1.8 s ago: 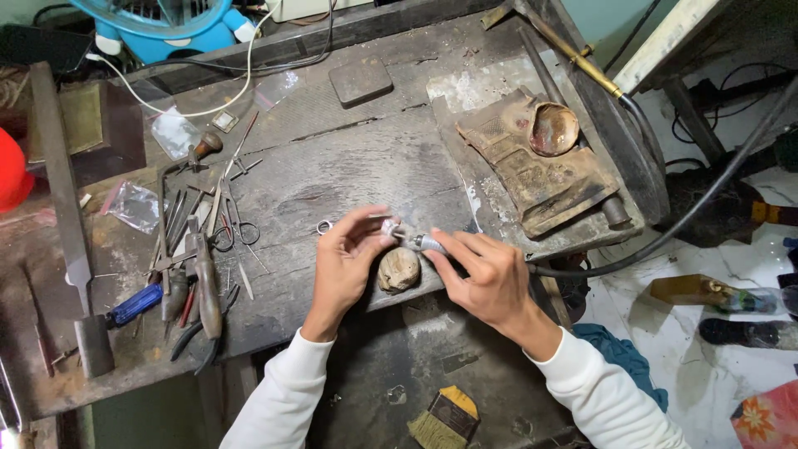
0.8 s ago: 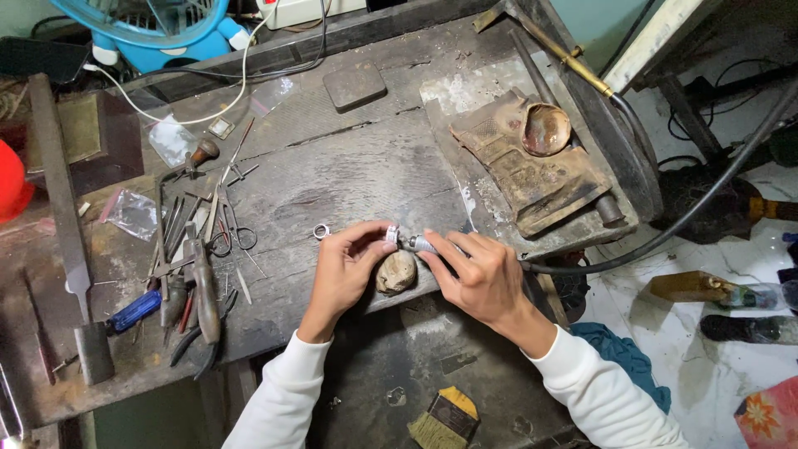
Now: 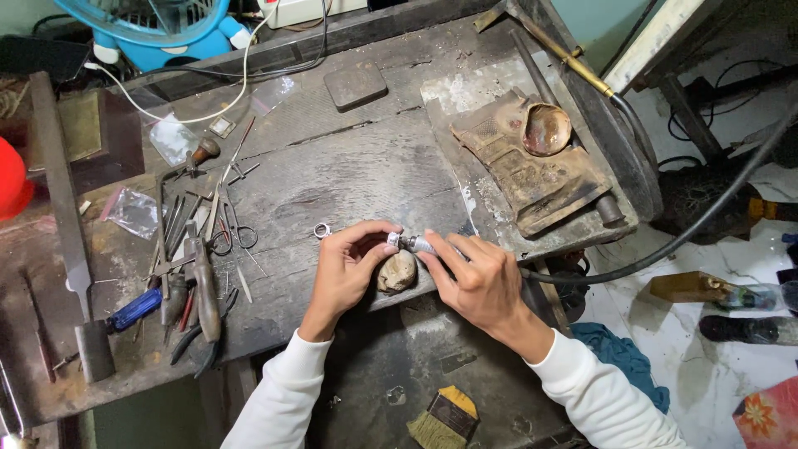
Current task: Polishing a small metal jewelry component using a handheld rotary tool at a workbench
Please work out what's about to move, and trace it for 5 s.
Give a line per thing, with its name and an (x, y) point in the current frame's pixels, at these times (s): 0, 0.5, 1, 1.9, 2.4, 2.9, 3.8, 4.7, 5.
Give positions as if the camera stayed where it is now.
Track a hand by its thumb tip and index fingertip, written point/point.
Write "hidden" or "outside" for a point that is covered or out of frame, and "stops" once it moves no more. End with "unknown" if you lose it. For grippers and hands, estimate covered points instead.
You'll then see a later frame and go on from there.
handheld rotary tool: (424, 246) (443, 234) (441, 243) stops
silver ring: (394, 238) (380, 224) (397, 239) stops
left hand: (399, 245)/(398, 227) (375, 230)/(380, 210) (396, 238)/(400, 225) (396, 240)/(404, 232) stops
right hand: (423, 252)/(423, 237) (439, 241)/(443, 227) (439, 249)/(440, 233) (432, 252)/(431, 237) (431, 253)/(432, 238) (433, 254)/(434, 241) (433, 250)/(434, 235) stops

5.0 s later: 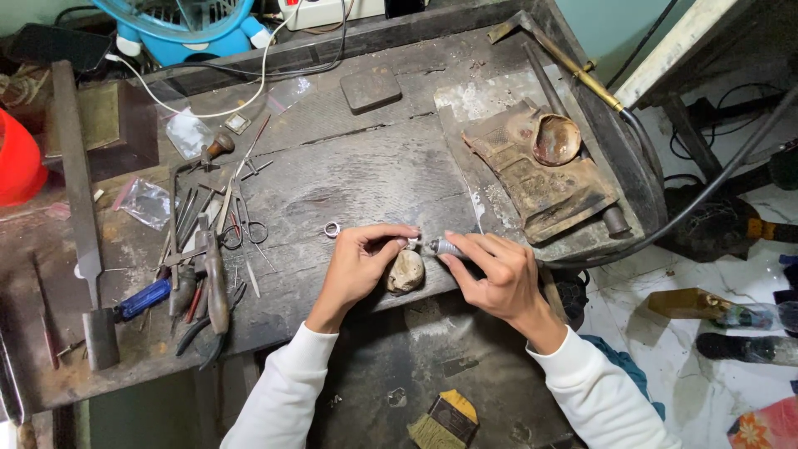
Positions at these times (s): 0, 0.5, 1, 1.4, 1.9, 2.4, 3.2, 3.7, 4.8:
left hand: (404, 242)/(416, 235) (404, 241)/(416, 232) (406, 241)/(416, 233) (405, 240)/(415, 233) (406, 240)/(416, 234) (405, 240)/(417, 235) (405, 240)/(415, 232) (404, 240)/(411, 227) (411, 241)/(402, 214)

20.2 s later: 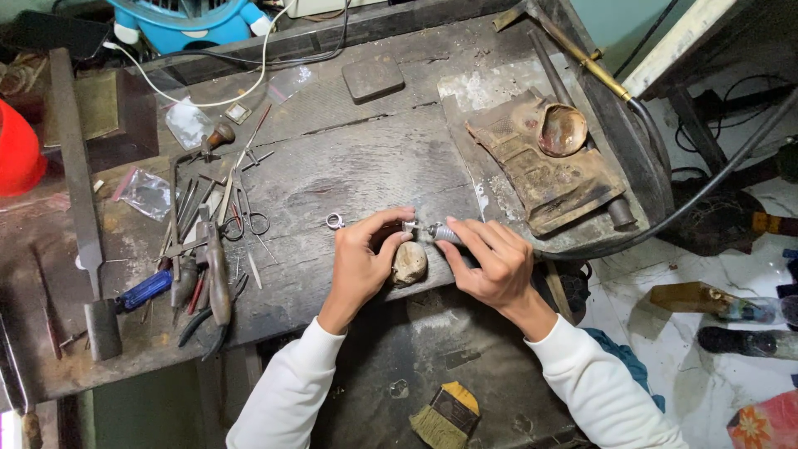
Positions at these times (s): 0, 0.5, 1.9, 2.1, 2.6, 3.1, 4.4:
silver ring: (409, 226) (410, 225) (409, 226) (406, 225) (385, 219) (312, 217) (300, 221)
silver ring: (334, 221) (334, 221) (334, 221) (334, 221) (334, 221) (334, 221) (404, 218)
left hand: (410, 230)/(415, 217) (410, 231)/(413, 218) (408, 232)/(410, 212) (408, 232)/(411, 209) (393, 227)/(385, 229) (324, 227)/(307, 212) (401, 225)/(401, 205)

